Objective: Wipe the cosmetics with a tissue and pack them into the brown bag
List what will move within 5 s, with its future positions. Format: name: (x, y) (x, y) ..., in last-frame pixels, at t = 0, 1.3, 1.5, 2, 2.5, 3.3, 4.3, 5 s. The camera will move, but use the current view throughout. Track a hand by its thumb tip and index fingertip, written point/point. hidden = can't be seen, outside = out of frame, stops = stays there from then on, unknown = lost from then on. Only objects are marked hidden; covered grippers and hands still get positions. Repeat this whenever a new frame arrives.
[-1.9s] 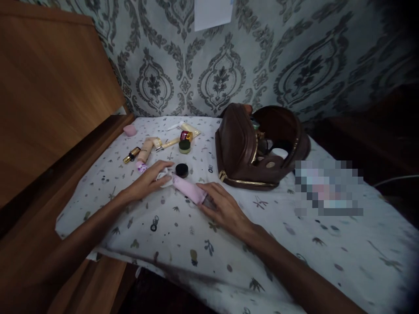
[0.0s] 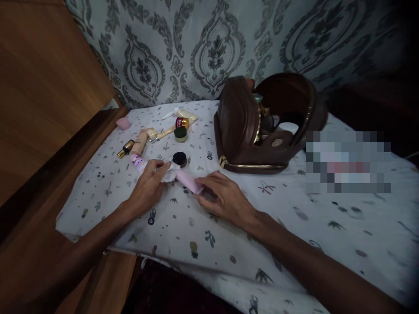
pale pink tube with silver cap: (186, 180) (178, 169) (193, 178) (190, 178) (188, 177) (192, 182) (189, 170) (190, 171)
white tissue: (170, 173) (201, 187) (180, 174) (188, 180) (169, 172) (179, 177) (167, 165) (168, 161)
left hand: (158, 180)/(173, 162) (185, 196)/(207, 177) (168, 183)/(184, 166) (176, 187)/(193, 172) (160, 178)/(173, 162) (168, 184)/(184, 171) (165, 168)/(171, 156) (165, 164)/(170, 154)
right hand: (198, 193)/(194, 184) (210, 179)/(207, 186) (208, 176)/(204, 184) (207, 180)/(200, 181) (204, 185)/(199, 179) (196, 195)/(199, 184) (208, 175)/(208, 187) (202, 175)/(200, 175)

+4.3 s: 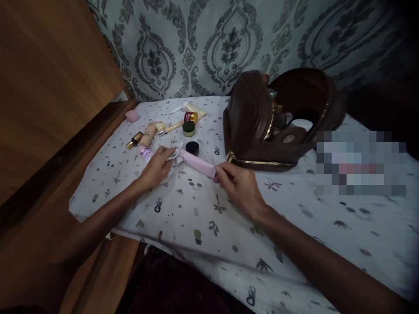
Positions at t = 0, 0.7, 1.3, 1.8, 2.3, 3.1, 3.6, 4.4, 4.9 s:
pale pink tube with silver cap: (197, 163) (197, 165) (184, 163) (185, 156) (189, 190) (269, 216) hidden (418, 7) (311, 64)
white tissue: (175, 158) (176, 154) (169, 164) (165, 172) (174, 194) (199, 237) (293, 106) (275, 115) (278, 115)
left hand: (172, 161)/(180, 149) (173, 157)/(178, 147) (177, 143)/(177, 155) (182, 172)/(181, 172) (189, 217)/(195, 199) (233, 264)/(214, 247) (319, 77)/(280, 102) (301, 93)/(281, 93) (295, 93)/(285, 86)
right hand: (216, 168)/(215, 180) (210, 168)/(208, 169) (184, 175)/(188, 171) (185, 167)/(198, 167) (161, 203)/(190, 182) (216, 256)/(217, 230) unknown

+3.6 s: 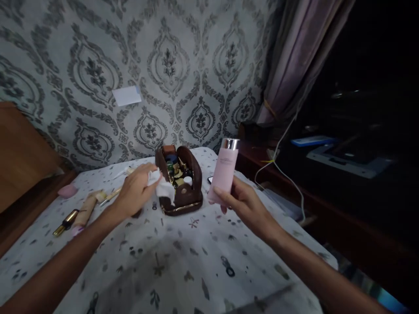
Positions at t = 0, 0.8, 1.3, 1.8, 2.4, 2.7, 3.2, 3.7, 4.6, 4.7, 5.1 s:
pale pink tube with silver cap: (224, 171) (198, 138) (181, 151) (177, 157) stops
white tissue: (162, 185) (171, 180) stops
left hand: (163, 175)/(160, 181) (178, 167)/(174, 165) (176, 167)/(175, 161) (177, 167)/(175, 164) (178, 166)/(175, 162) (178, 165)/(174, 161) (176, 163)/(174, 162) (177, 164)/(174, 161) (176, 166)/(174, 159) (177, 166)/(175, 160) (176, 165)/(175, 163)
right hand: (212, 188)/(214, 190) (202, 140)/(202, 145) (184, 144)/(183, 145) (175, 154)/(177, 154) (176, 156)/(177, 159) (175, 149)/(171, 151) unknown

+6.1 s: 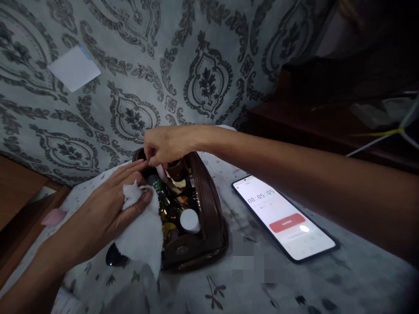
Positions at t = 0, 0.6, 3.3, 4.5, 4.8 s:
pale pink tube with silver cap: (161, 172) (152, 166) stops
white tissue: (143, 229) (141, 231) outside (69, 201) (98, 188)
left hand: (152, 196)/(155, 182) (152, 195)/(154, 188) outside (74, 203)/(78, 199) (93, 199)/(105, 181)
right hand: (156, 163)/(156, 168) (170, 164)/(162, 159) unknown

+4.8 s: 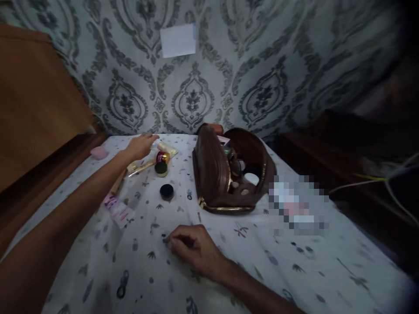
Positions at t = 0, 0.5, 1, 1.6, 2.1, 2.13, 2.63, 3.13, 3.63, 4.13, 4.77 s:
white tissue: (155, 142) hidden hidden (172, 227) (175, 200) (173, 195) (167, 191) (150, 193) (173, 217) (151, 210) (159, 211)
cream-yellow tube with white cap: (168, 149) (173, 148) (162, 140) (184, 203) (177, 235) (178, 237) (180, 232) (173, 231) (184, 208) (169, 238) (174, 227)
left hand: (149, 149)/(161, 139) (161, 149)/(169, 144) (154, 151)/(155, 141) (182, 225)/(177, 214) (183, 198)/(177, 188) (181, 193)/(175, 187) (171, 188)/(169, 179) (160, 185)/(159, 182) (185, 211)/(179, 197) (155, 191)/(163, 187) (167, 198)/(172, 198)
right hand: (171, 242)/(168, 250) (178, 243)/(171, 249) (174, 248)/(174, 256) (186, 222)/(173, 209) (183, 230)/(175, 243) (184, 231)/(176, 245) (188, 226)/(179, 237) (168, 260)/(172, 248) (179, 226)/(181, 209) (174, 252)/(162, 227) (169, 249)/(163, 217)

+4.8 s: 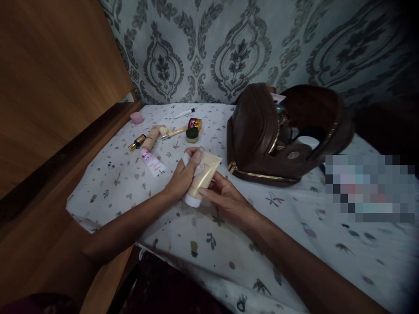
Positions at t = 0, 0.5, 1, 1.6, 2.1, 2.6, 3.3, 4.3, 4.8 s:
white tissue: (190, 161) (200, 167) (194, 159) (187, 151) (183, 133) (272, 173) (285, 99) (269, 109) (268, 111)
cream-yellow tube with white cap: (202, 178) (217, 171) (209, 165) (198, 174) (212, 171) (296, 169) (414, 7) hidden hidden
left hand: (199, 149)/(203, 154) (215, 170)/(208, 169) unknown
right hand: (198, 188)/(194, 167) (199, 186)/(199, 173) (220, 165)/(216, 160) (212, 190)/(196, 179) (226, 192)/(209, 174) (286, 169)/(296, 188) outside (269, 95)/(261, 96) (271, 93)/(262, 93)

